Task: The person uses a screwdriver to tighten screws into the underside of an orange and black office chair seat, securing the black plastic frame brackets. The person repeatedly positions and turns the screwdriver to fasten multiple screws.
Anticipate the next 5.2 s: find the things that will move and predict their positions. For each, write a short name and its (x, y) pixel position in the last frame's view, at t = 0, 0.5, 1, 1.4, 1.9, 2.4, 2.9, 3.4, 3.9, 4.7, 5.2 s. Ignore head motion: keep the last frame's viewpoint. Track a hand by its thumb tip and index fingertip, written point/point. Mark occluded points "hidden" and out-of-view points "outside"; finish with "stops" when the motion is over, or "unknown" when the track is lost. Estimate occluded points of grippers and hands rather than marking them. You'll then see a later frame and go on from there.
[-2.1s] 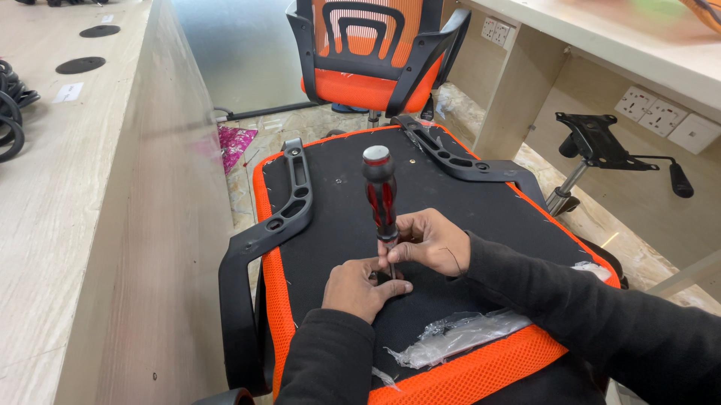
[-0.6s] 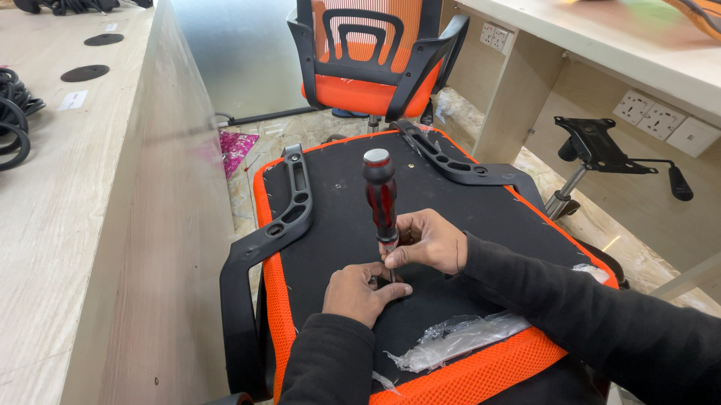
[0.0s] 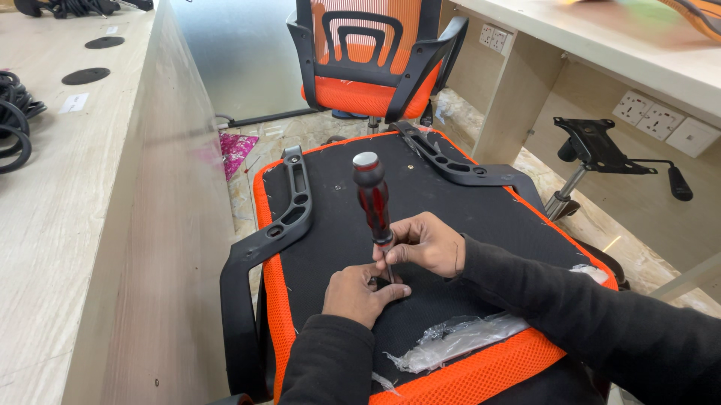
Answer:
left hand: (408, 293)/(396, 285) (407, 289)/(395, 282) (396, 274)/(394, 264) (398, 281)/(387, 271) (400, 285)/(389, 274) (399, 283)/(385, 274) (402, 284)/(385, 270) (403, 284)/(385, 268) (399, 279)/(401, 270) stops

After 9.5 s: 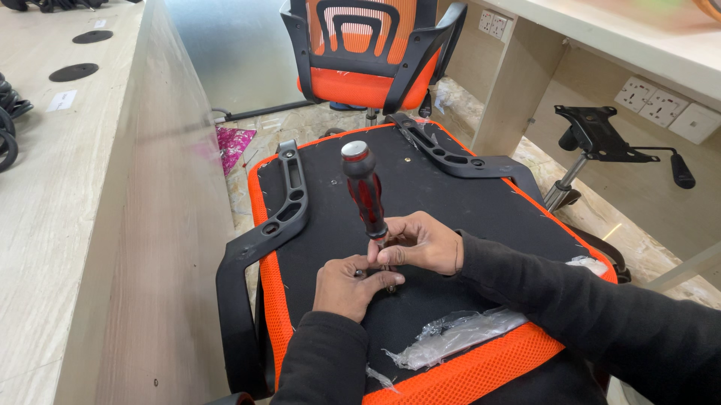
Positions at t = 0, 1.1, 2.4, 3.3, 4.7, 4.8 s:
red and black screwdriver: (374, 218) (368, 220) (376, 222) (376, 225) (357, 246) (361, 248)
left hand: (398, 277)/(389, 270) (396, 273)/(388, 267) (398, 277)/(389, 265) (401, 278)/(388, 265) (409, 290)/(384, 285) (410, 293)/(380, 290)
right hand: (384, 260)/(376, 258) (383, 267)/(377, 261) (386, 256)/(382, 253) (386, 265)/(381, 252) (405, 241)/(382, 238) (399, 243)/(383, 240)

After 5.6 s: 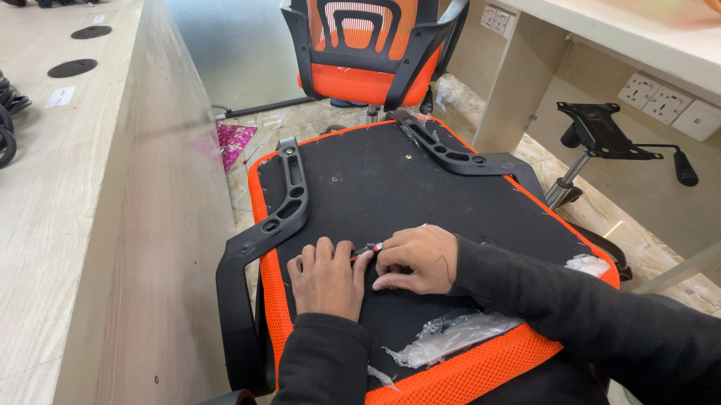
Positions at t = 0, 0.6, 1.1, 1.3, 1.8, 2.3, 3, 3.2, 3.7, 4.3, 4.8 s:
left hand: (366, 254)/(345, 254) (366, 254)/(345, 254) (367, 253)/(345, 253) (366, 253)/(345, 252) (367, 252)/(345, 253) (367, 252)/(345, 251) (366, 252)/(344, 251) (365, 252)/(344, 250) (366, 252)/(344, 251) (364, 253)/(345, 250) (358, 251)/(351, 223)
right hand: (377, 293)/(387, 277) (396, 296)/(400, 277) (389, 294)/(386, 293) (393, 292)/(398, 274) (398, 284)/(388, 273) (391, 287)/(388, 279) (403, 278)/(387, 286) (394, 295)/(379, 276) (400, 285)/(385, 288) (395, 268)/(385, 265) (392, 268)/(384, 257)

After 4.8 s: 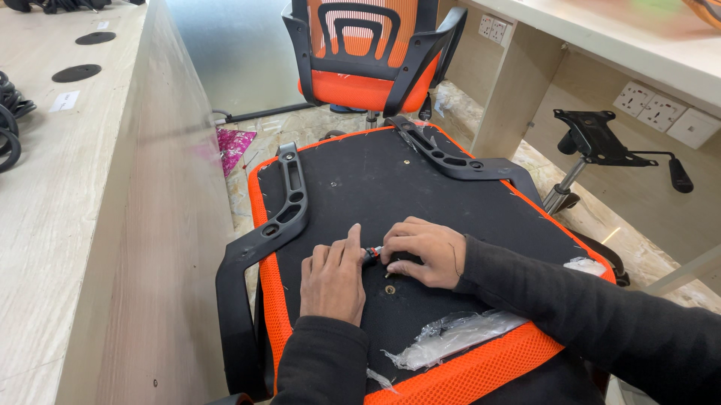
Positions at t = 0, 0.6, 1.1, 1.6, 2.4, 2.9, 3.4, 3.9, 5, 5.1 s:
left hand: (361, 256)/(355, 229) (357, 244)/(356, 224) (362, 241)/(367, 229) (353, 257)/(348, 252) stops
right hand: (394, 273)/(387, 262) (373, 269)/(359, 249) (374, 265)/(361, 254) (394, 286)/(385, 281) (388, 299)/(388, 279) (393, 301)/(394, 276) (394, 306)/(394, 277) (395, 307)/(383, 279) (393, 284)/(378, 275) (395, 284)/(384, 277)

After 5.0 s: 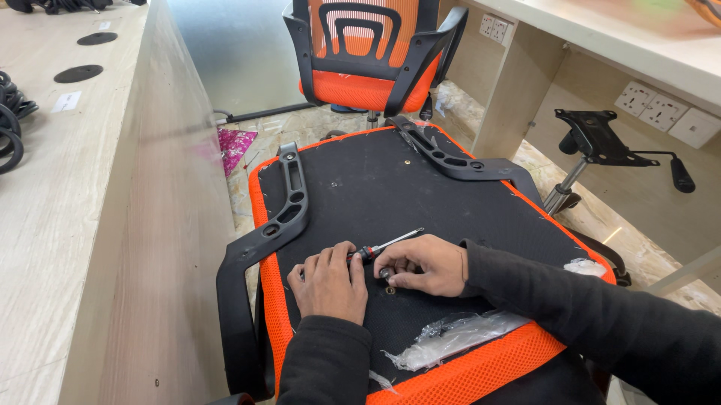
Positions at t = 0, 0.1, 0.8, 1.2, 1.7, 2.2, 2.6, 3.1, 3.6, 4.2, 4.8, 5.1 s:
red and black screwdriver: (363, 254) (363, 254) (363, 254) (363, 254) (363, 254) (363, 254) (363, 254) (363, 254) (363, 247) (392, 199) (398, 205) (395, 211)
left hand: (356, 258)/(348, 250) (357, 258)/(349, 251) (357, 258)/(349, 251) (357, 258)/(349, 251) (358, 258)/(348, 251) (357, 259)/(347, 251) (356, 259)/(347, 251) (358, 259)/(348, 250) (360, 259)/(353, 243) (362, 266)/(363, 264) (380, 288)/(381, 274) (388, 291)/(384, 272)
right hand: (393, 284)/(378, 275) (395, 284)/(385, 276) (391, 298)/(387, 285) (391, 298)/(389, 288) (389, 301)/(388, 289) (392, 307)/(391, 285) (391, 301)/(383, 287) (386, 306)/(393, 287) (401, 244)/(391, 236) (402, 238)/(399, 243) (396, 246)/(394, 251) (394, 252)/(391, 255)

